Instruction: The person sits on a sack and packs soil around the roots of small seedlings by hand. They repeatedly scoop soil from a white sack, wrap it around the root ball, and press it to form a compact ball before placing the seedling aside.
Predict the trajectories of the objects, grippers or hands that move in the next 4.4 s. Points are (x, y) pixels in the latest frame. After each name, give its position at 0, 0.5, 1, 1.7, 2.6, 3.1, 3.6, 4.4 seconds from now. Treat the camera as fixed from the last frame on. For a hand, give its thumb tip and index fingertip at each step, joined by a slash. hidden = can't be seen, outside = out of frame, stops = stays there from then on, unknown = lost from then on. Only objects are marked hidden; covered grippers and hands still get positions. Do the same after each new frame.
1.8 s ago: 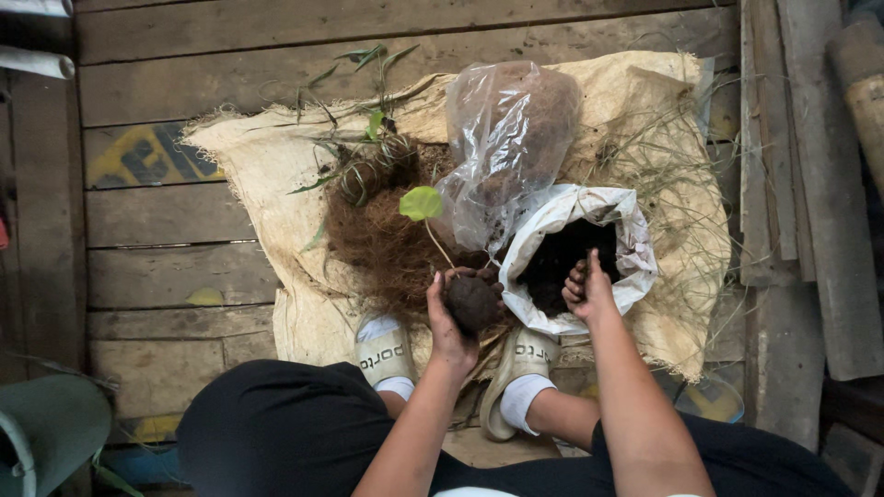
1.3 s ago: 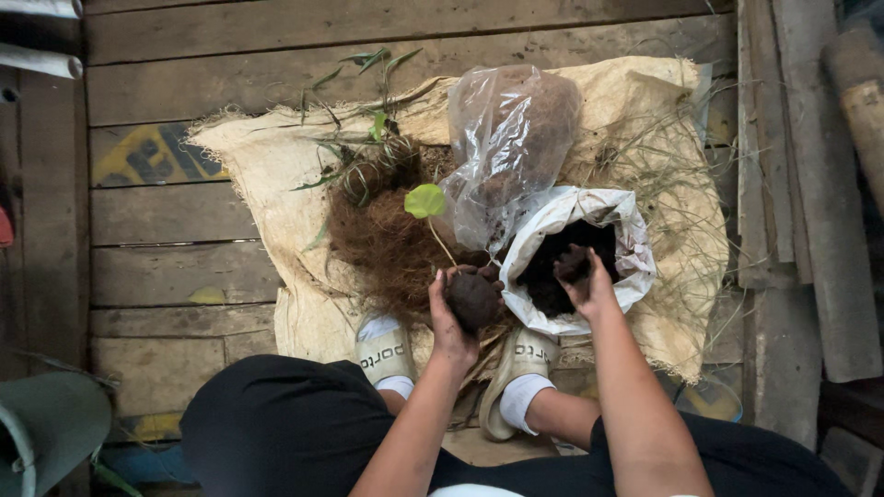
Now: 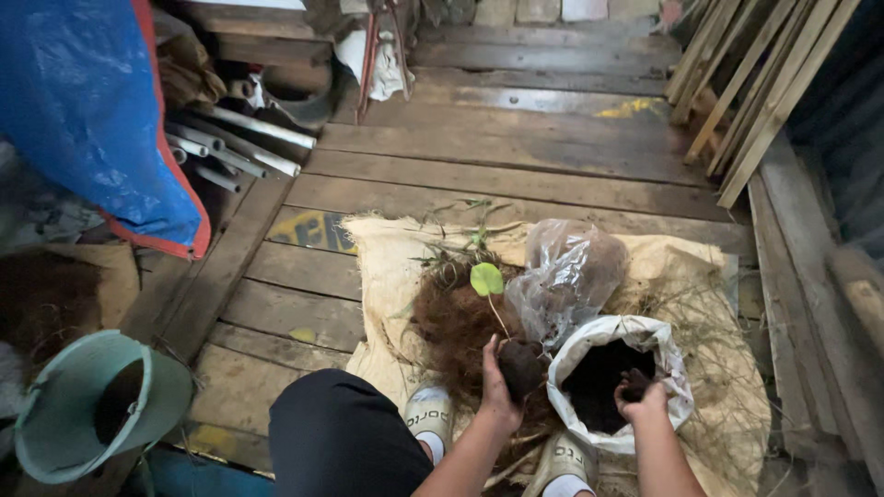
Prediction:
seedling with dark soil ball: (519, 366) (516, 356) (515, 344) (479, 261) (478, 238) (484, 236) (500, 273) (486, 252)
handful of dark soil: (634, 387) (639, 374) (621, 350) (638, 328) (616, 345) (608, 340) (624, 338) (631, 327)
left hand: (491, 338)/(520, 340) (488, 329)/(518, 332) (485, 319)/(515, 323) (439, 235)/(483, 230) (450, 229)/(468, 215) (475, 255)/(460, 206) (475, 279)/(486, 243) (459, 242)/(490, 222)
right hand: (650, 360)/(633, 356) (666, 342)/(645, 349) (643, 318)/(613, 317) (669, 297)/(647, 293) (638, 314)/(616, 318) (624, 309)/(610, 312) (639, 306)/(629, 315) (653, 296)/(633, 299)

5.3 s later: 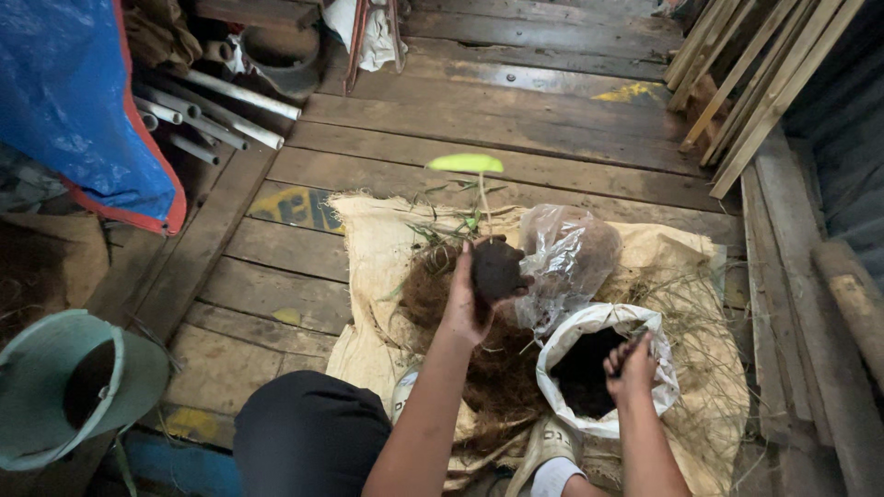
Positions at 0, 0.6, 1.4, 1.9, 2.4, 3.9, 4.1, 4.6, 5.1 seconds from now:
seedling with dark soil ball: (496, 269) (544, 294) (568, 329) (561, 317) (542, 328) (573, 336) (585, 339) (561, 329) (559, 318)
handful of dark soil: (622, 360) (613, 319) hidden hidden hidden hidden hidden hidden hidden
left hand: (465, 247)/(496, 240) (531, 273)/(543, 272) (562, 310)/(568, 306) (534, 290)/(545, 284) (470, 301)/(505, 268) (594, 349)/(571, 306) (599, 365)/(583, 311) (569, 331)/(558, 301) (578, 334)/(565, 297)
right hand: (653, 325)/(632, 344) (657, 285)/(625, 264) (613, 309)/(584, 281) (671, 313)/(611, 263) (603, 318)/(560, 292) (659, 333)/(604, 279) (661, 334)/(612, 291) (640, 319)/(595, 266) (615, 312)/(586, 276)

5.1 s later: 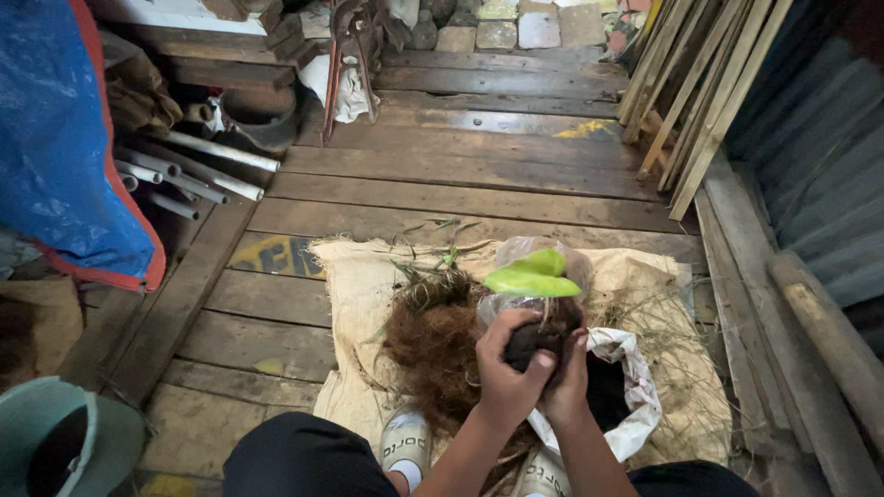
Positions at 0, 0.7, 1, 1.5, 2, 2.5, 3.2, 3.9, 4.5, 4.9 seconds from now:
seedling with dark soil ball: (533, 344) (543, 345) (525, 334) (507, 325) (493, 318) (532, 311) (518, 309) (506, 308) (497, 304) (505, 302)
left hand: (548, 355)/(536, 322) (568, 356)/(542, 321) (515, 350)/(501, 291) (469, 310)/(498, 278) (463, 304)/(493, 271) (475, 315)/(486, 261) (528, 337)/(501, 277) (506, 320)/(492, 282) (487, 303)/(491, 283) (491, 309)/(495, 280)
right hand: (585, 334)/(558, 302) (594, 332)/(557, 303) (556, 361)/(534, 291) (488, 324)/(502, 300) (514, 306)/(505, 287) (578, 288)/(538, 273) (587, 288)/(541, 246) (556, 291)/(531, 249) (543, 300)/(523, 258) (546, 290)/(516, 273)

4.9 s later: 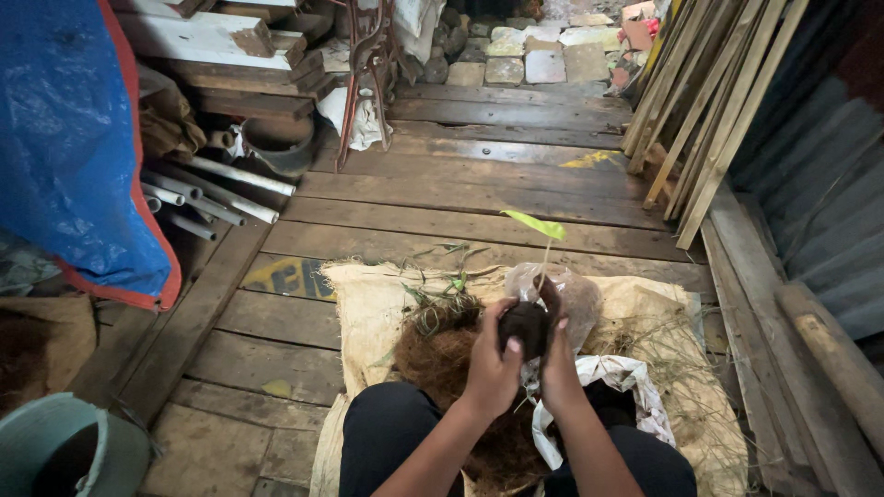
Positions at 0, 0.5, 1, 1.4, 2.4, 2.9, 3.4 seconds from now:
seedling with dark soil ball: (525, 327) (535, 323) (500, 331) (516, 331) (517, 331) (505, 339) (507, 343)
left hand: (513, 333)/(515, 305) (509, 344)/(505, 284) (457, 311)/(489, 283) (515, 317)/(518, 305) (536, 326)/(523, 315) (492, 304)/(509, 311) (481, 314)/(501, 311)
right hand: (566, 315)/(533, 299) (531, 317)/(535, 299) (520, 334)/(517, 299) (549, 327)/(550, 292) (572, 322)/(571, 289) (541, 345)/(536, 308) (542, 303)/(530, 284)

